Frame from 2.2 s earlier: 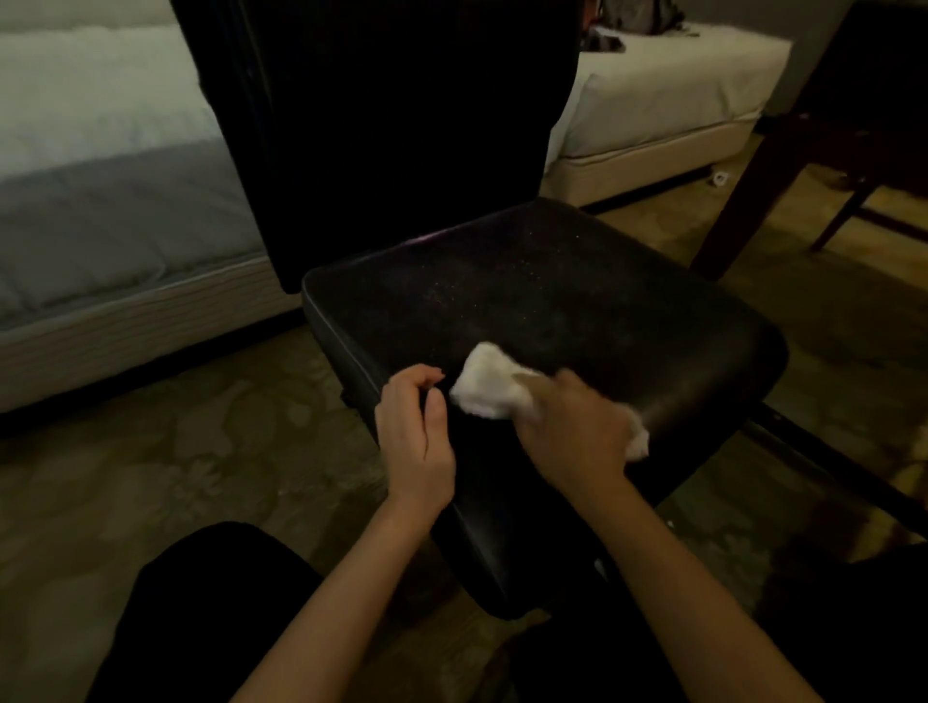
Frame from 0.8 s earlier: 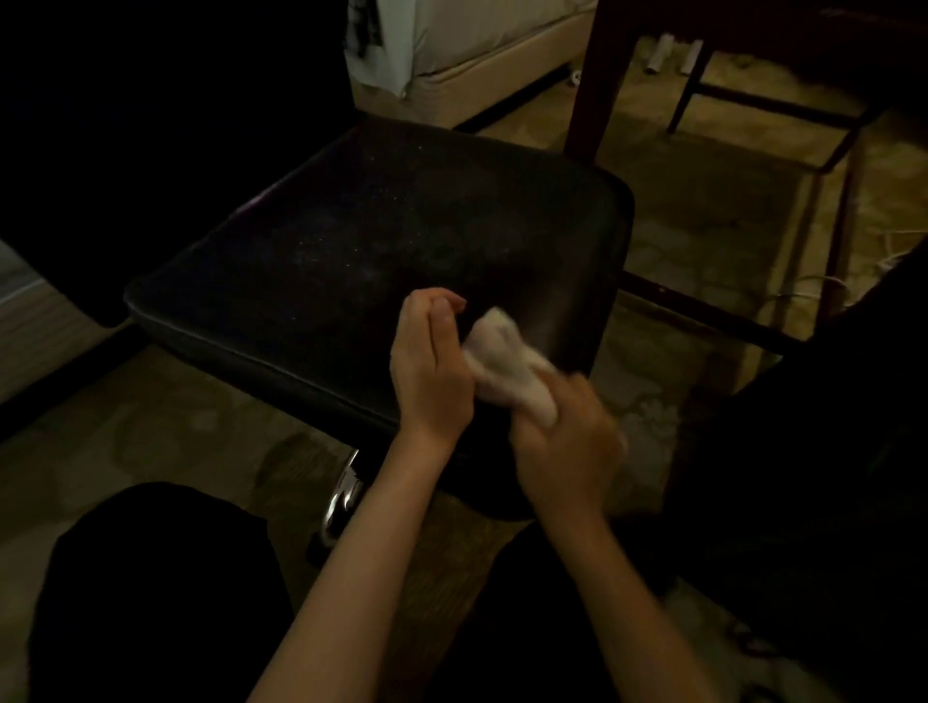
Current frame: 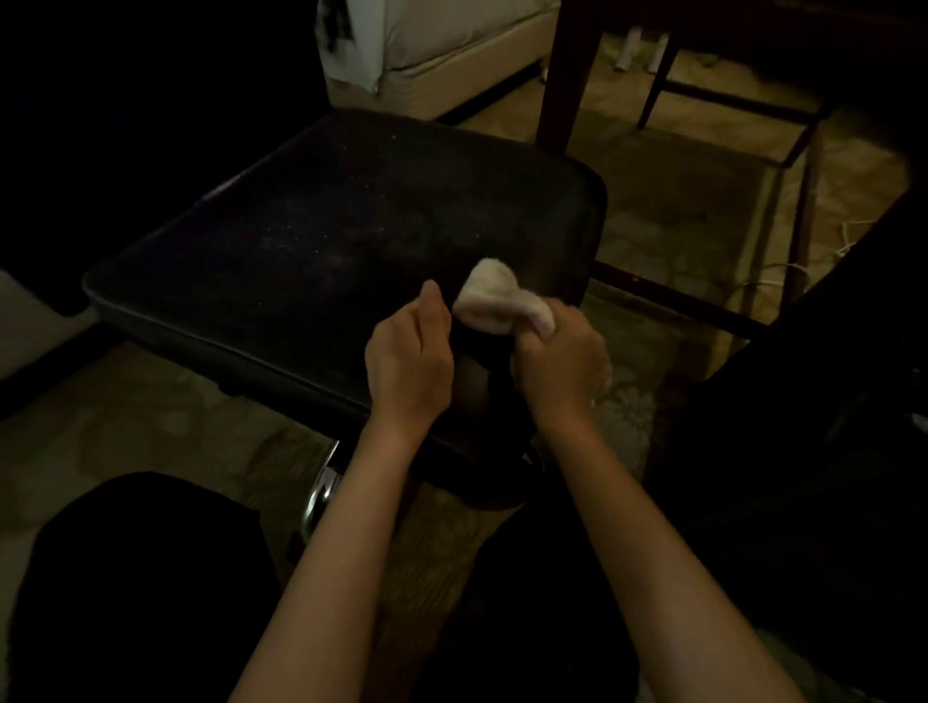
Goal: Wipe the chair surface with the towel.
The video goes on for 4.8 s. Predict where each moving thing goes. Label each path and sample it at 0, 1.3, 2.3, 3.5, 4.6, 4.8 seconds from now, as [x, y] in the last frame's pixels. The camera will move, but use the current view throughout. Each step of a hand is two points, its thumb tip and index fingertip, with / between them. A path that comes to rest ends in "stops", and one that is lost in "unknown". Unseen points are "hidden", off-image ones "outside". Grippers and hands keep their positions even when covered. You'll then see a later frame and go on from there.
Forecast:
white towel: [510, 307] [374, 467] [204, 367] [180, 337] [260, 316] [311, 300]
black leather swivel chair: [370, 254] [381, 252] [357, 248] [348, 245] [351, 237] [351, 237]
left hand: [424, 282]/[450, 339] [248, 365]/[273, 382] [114, 339]/[220, 361] [197, 349]/[208, 367] [153, 305]/[110, 277] [226, 271]/[213, 261]
right hand: [530, 316]/[522, 310] [374, 487]/[375, 454] [169, 344]/[194, 341] [156, 334]/[172, 325] [245, 329]/[232, 302] [307, 305]/[288, 280]

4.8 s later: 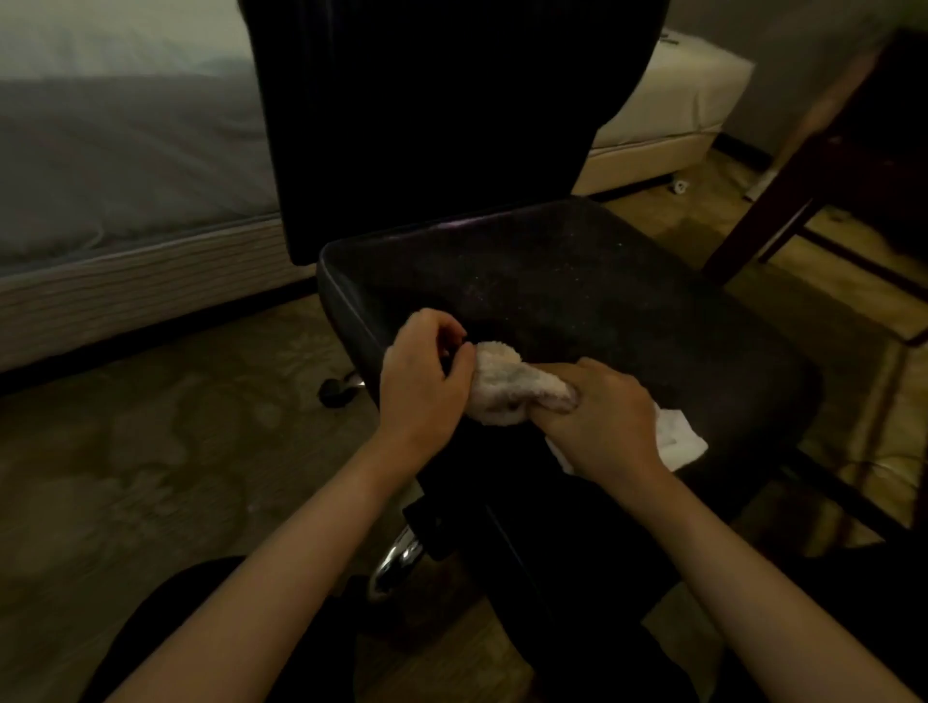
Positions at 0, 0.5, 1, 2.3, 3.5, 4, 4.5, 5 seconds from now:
white towel: [534, 391] [537, 353] [532, 342] [586, 376] [693, 353] [687, 386] [720, 442] [764, 419]
left hand: [464, 339]/[462, 328] [483, 327]/[459, 341] [473, 326]/[463, 348] [511, 345]/[489, 339] [588, 354]/[570, 352] [576, 350]/[557, 360] [647, 383]/[627, 380] [676, 382]/[654, 397]
right hand: [528, 395]/[516, 364] [531, 357]/[536, 356] [530, 338]/[538, 344] [596, 384]/[597, 397] [698, 348]/[695, 370] [707, 381]/[695, 392] [728, 449]/[730, 440] [763, 431]/[758, 432]

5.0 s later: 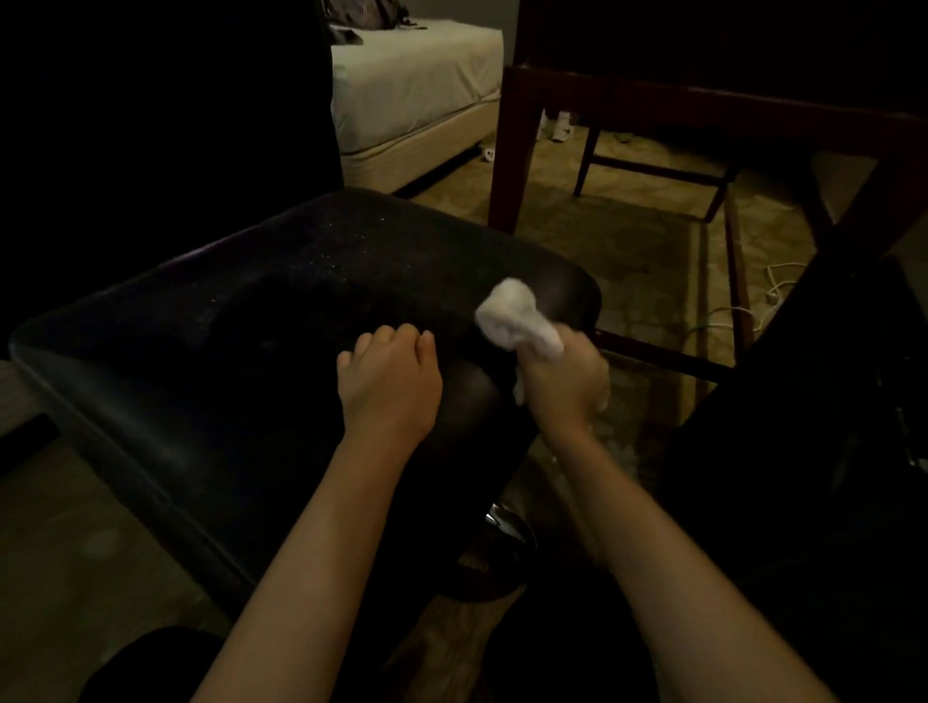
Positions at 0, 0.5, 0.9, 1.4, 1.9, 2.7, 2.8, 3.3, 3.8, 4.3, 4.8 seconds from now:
white towel: [528, 328] [486, 398] [447, 430] [549, 358] [536, 343] [549, 312] [565, 287] [553, 267] [488, 366] [441, 378] [374, 347]
black leather swivel chair: [319, 333] [319, 338] [328, 341] [320, 346] [318, 343] [308, 341] [311, 341] [307, 339] [312, 338] [313, 338] [296, 344]
left hand: [421, 327]/[420, 349] [412, 344]/[407, 350] [372, 347]/[369, 369] [354, 343]/[346, 365] [346, 348]/[348, 372] [375, 329]/[372, 347] [384, 325]/[380, 342] [395, 330]/[396, 346] [332, 326]/[347, 319] [328, 315]/[348, 333] [240, 316]/[276, 343]
right hand: [530, 339]/[530, 342] [482, 408]/[485, 396] [441, 438]/[447, 408] [549, 373]/[563, 357] [549, 349]/[552, 349] [555, 313]/[559, 322] [572, 285]/[578, 293] [556, 266]/[564, 274] [491, 363]/[495, 373] [438, 376]/[438, 381] [381, 342]/[384, 355]

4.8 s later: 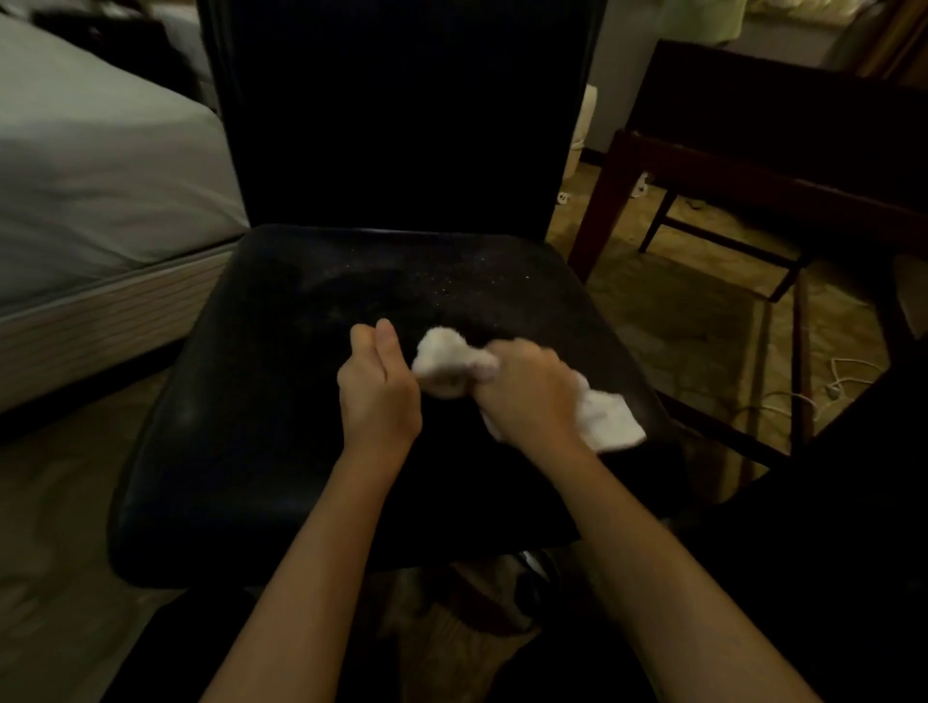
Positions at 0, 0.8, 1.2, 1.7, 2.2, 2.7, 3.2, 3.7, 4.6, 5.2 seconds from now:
white towel: [473, 365] [434, 355] [427, 298] [426, 291] [440, 309] [518, 413] [587, 338] [569, 329] [557, 391] [518, 409]
left hand: [377, 317]/[395, 345] [353, 275]/[380, 331] [353, 272]/[377, 327] [354, 281]/[380, 328] [376, 286]/[386, 343] [452, 344]/[421, 318] [502, 359]/[495, 362] [504, 355]/[497, 358] [487, 352]/[485, 358] [431, 334]/[419, 366]
right hand: [480, 362]/[479, 374] [430, 352]/[429, 351] [440, 304]/[436, 308] [441, 302]/[439, 306] [450, 328]/[454, 330] [524, 415]/[521, 399] [595, 338]/[595, 351] [577, 332]/[581, 338] [565, 384]/[570, 403] [517, 401]/[514, 402]

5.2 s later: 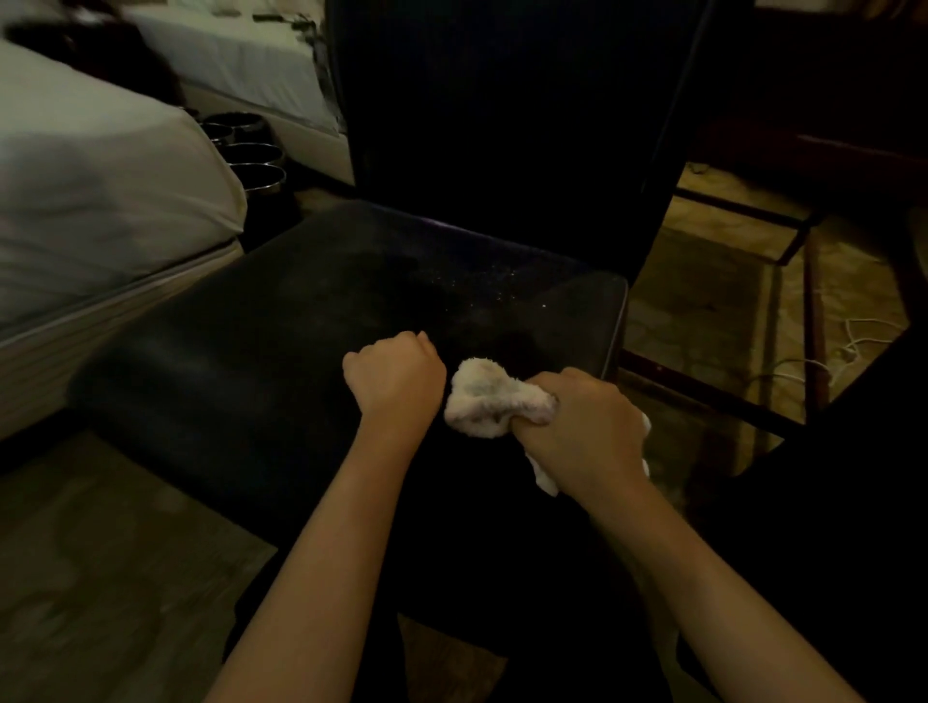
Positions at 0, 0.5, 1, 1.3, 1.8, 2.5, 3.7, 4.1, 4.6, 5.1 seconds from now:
white towel: [515, 403] [510, 367] [476, 293] [470, 321] [448, 286] [420, 273] [552, 341] [582, 276] [590, 268] [580, 336]
black leather swivel chair: [406, 355] [411, 367] [403, 349] [400, 350] [401, 348] [390, 346] [384, 352] [401, 334] [395, 328] [399, 337]
left hand: [422, 330]/[413, 364] [417, 337]/[409, 369] [385, 281]/[391, 313] [395, 292]/[388, 319] [386, 262]/[395, 297] [335, 253]/[370, 276] [494, 242]/[507, 288] [497, 242]/[523, 282] [503, 245]/[533, 286] [496, 251]/[520, 299]
right hand: [512, 395]/[511, 396] [528, 364]/[528, 379] [495, 298]/[493, 303] [483, 320]/[485, 330] [461, 296]/[462, 297] [430, 283]/[430, 286] [557, 335]/[563, 345] [587, 276]/[593, 283] [586, 269]/[591, 273] [584, 343]/[588, 358]

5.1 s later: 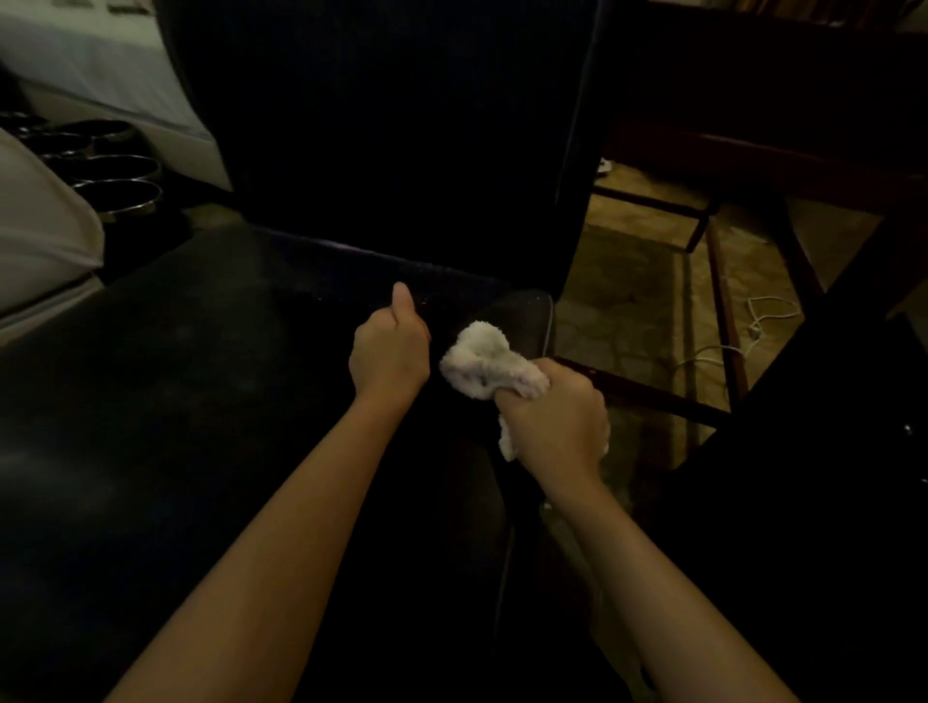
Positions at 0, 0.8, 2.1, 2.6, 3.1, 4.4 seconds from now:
white towel: [503, 373] [547, 297] [603, 433] [513, 410] [463, 341] [397, 299]
black leather swivel chair: [283, 399] [273, 400] [245, 432] [238, 425] [256, 409] [257, 398]
left hand: [394, 281]/[431, 333] [367, 284]/[416, 329] [351, 287]/[411, 329] [265, 291]/[338, 304] [276, 303]/[339, 310] [255, 292]/[269, 292]
right hand: [508, 380]/[514, 397] [561, 297]/[564, 299] [566, 405]/[571, 416] [498, 400]/[516, 382] [442, 340]/[460, 333] [369, 306]/[373, 293]

